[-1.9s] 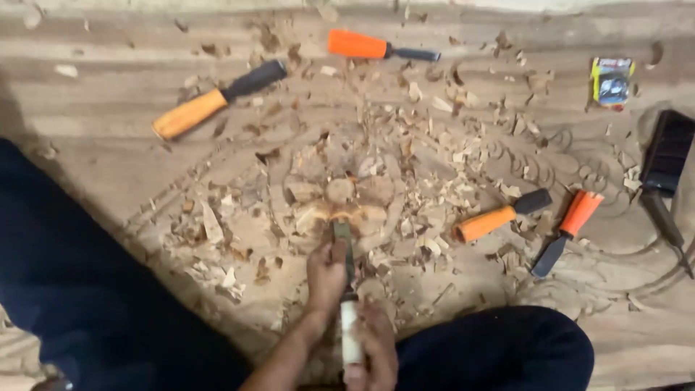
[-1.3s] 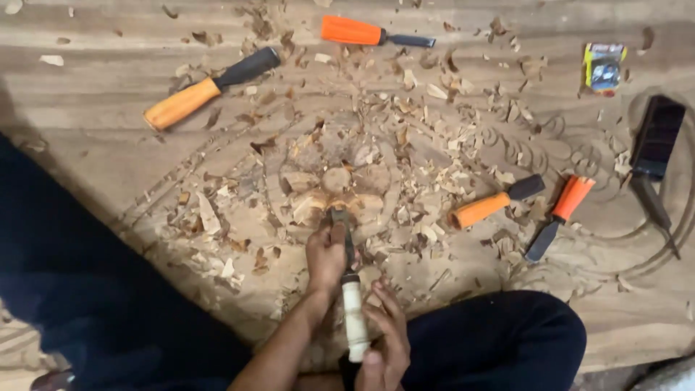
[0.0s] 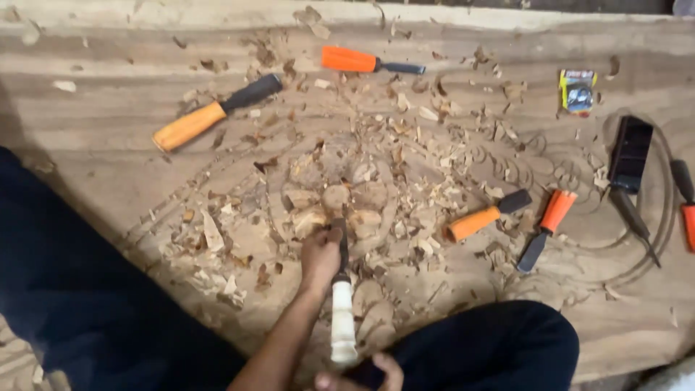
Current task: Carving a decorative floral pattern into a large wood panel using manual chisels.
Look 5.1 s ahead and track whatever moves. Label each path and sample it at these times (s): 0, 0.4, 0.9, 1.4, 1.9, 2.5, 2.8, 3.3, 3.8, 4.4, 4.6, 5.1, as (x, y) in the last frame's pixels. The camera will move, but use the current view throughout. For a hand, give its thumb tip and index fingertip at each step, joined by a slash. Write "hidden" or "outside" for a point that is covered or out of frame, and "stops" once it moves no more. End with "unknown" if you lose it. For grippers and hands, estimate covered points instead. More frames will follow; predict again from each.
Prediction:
white-handled chisel: (342, 286) (311, 278) (351, 302) (354, 298) (354, 294) (358, 296) (361, 296) (358, 286) (367, 293) (366, 290) (372, 289) (365, 278)
left hand: (338, 229)/(344, 240) (303, 220)/(316, 227) (354, 263)/(355, 264) (355, 261)/(346, 272) (354, 255)/(347, 264) (356, 257)/(347, 270) (357, 256)/(351, 269) (345, 253)/(348, 259) (359, 255)/(355, 266) (353, 256)/(351, 266) (360, 252)/(358, 263) (348, 244)/(349, 257)
right hand: (303, 332)/(308, 305) (328, 363)/(337, 327) (341, 340)/(362, 308) (344, 340)/(362, 306) (347, 332)/(361, 298) (354, 338)/(366, 303) (357, 338)/(369, 303) (355, 330)/(364, 293) (369, 334)/(376, 303) (370, 333)/(376, 302) (375, 325)/(379, 294) (372, 315)/(377, 284)

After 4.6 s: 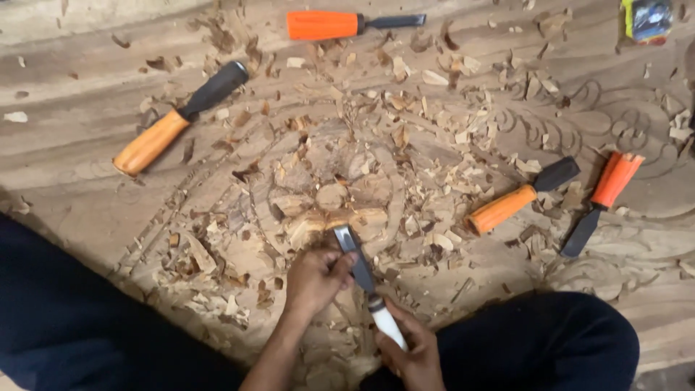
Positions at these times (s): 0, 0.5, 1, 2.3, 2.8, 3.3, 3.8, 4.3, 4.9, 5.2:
white-handled chisel: (371, 294) (363, 282) (373, 293) (365, 284) (363, 281) (371, 285) (364, 275) (478, 228) (446, 215) (443, 205)
narrow chisel with bright orange handle: (356, 24) (356, 24) (356, 24) (356, 24) (356, 24) (356, 24) (356, 24) (356, 24) (356, 24) (341, 20)
left hand: (353, 257)/(353, 268) (340, 247)/(344, 261) (355, 255)/(353, 267) (347, 252)/(349, 263) (343, 246)/(349, 252) (350, 252)/(354, 256) (343, 243)/(346, 249) (318, 248)/(313, 210) (209, 149)/(191, 111) (309, 45)/(305, 1)
right hand: (378, 332)/(383, 296) (373, 323)/(379, 286) (383, 334)/(385, 298) (375, 334)/(380, 295) (372, 324)/(379, 287) (380, 329)/(384, 290) (372, 323)/(378, 284) (445, 275)/(478, 239) (429, 245)/(458, 217) (392, 257)/(408, 226)

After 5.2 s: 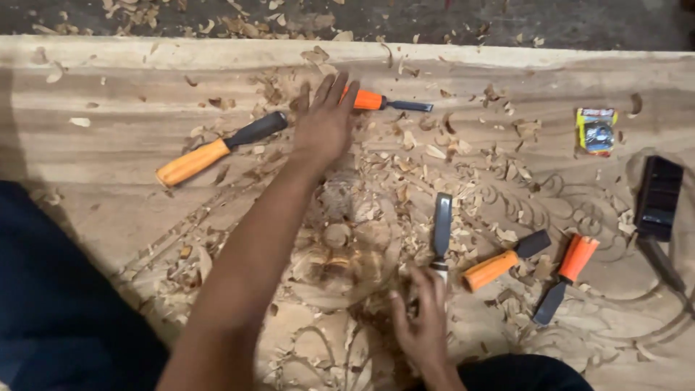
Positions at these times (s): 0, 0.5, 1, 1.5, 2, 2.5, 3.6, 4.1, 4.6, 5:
narrow chisel with bright orange handle: (379, 102) (397, 259) (374, 311) (370, 301) (374, 307) (369, 297) (365, 283) (360, 288) (352, 286) (364, 306)
left hand: (349, 115)/(352, 85) (380, 291)/(369, 262) (406, 319)/(396, 303) (411, 307)/(387, 307) (414, 313)/(392, 311) (411, 294)/(377, 307) (399, 271)/(378, 285) (397, 275)/(378, 290) (391, 276)/(370, 288) (401, 314)/(380, 312)
right hand: (399, 291)/(416, 264) (385, 301)/(391, 274) (388, 343)/(388, 333) (383, 331)/(380, 322) (386, 336)/(382, 321) (381, 325)/(379, 309) (371, 316)/(370, 296) (369, 319)/(368, 299) (355, 320)/(355, 294) (368, 343)/(372, 317)

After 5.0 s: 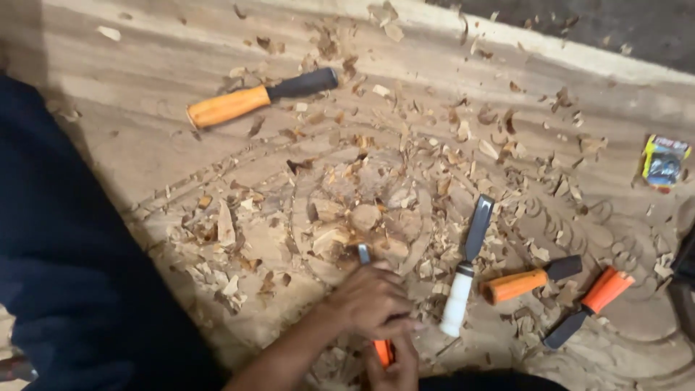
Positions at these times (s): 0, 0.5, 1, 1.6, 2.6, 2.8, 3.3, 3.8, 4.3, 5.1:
narrow chisel with bright orange handle: (376, 307) (371, 293) (368, 293) (366, 293) (367, 291) (377, 304) (373, 299) (376, 293) (376, 293) (399, 302)
left hand: (420, 327)/(393, 317) (414, 295)/(385, 298) (413, 298)/(377, 297) (412, 312)/(376, 303) (415, 298)/(378, 294) (430, 317)/(398, 304) (422, 310)/(383, 305) (424, 297)/(385, 291) (424, 296)/(390, 298) (444, 318)/(438, 304)
right hand: (369, 342)/(378, 317) (365, 337)/(371, 309) (357, 333)/(368, 299) (357, 332)/(365, 316) (353, 328)/(364, 296) (366, 322)/(371, 298) (367, 330)/(373, 316) (370, 322)/(374, 303) (368, 328)/(372, 305) (380, 331)/(402, 302)

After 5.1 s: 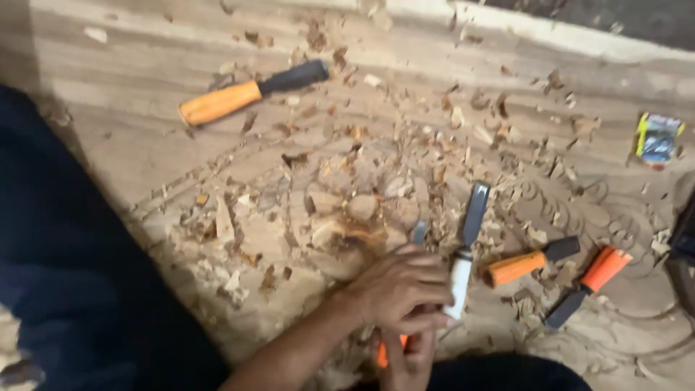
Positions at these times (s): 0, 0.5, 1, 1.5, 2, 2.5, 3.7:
narrow chisel with bright orange handle: (402, 299) (416, 282) (373, 302) (371, 295) (372, 293) (376, 297) (449, 292)
left hand: (448, 314)/(442, 299) (348, 282)/(350, 245) (365, 283)/(363, 292) (363, 276)/(369, 277) (366, 268)/(369, 269) (366, 262)/(371, 276) (256, 311)/(246, 272)
right hand: (383, 328)/(405, 298) (409, 315)/(429, 283) (376, 334)/(384, 301) (376, 330)/(382, 297) (373, 325)/(381, 292) (373, 319)/(384, 286) (431, 316)/(439, 284)

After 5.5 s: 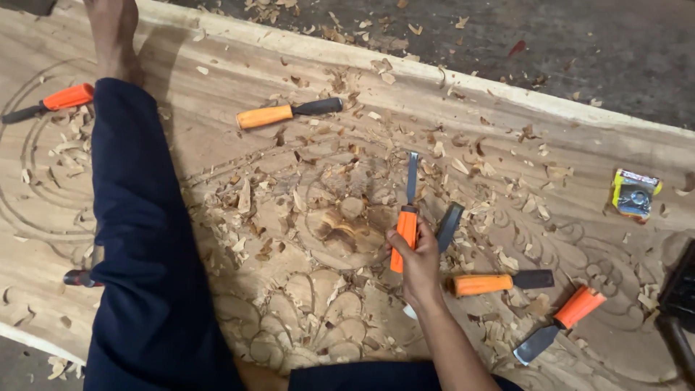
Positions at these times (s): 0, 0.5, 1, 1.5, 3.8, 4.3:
narrow chisel with bright orange handle: (408, 212) (383, 224) (418, 215) (430, 217) (456, 172) (456, 172)
right hand: (391, 233)/(398, 221) (379, 240)/(383, 224) (411, 236)/(419, 220) (413, 235)/(421, 224) (319, 259)/(319, 258) unknown

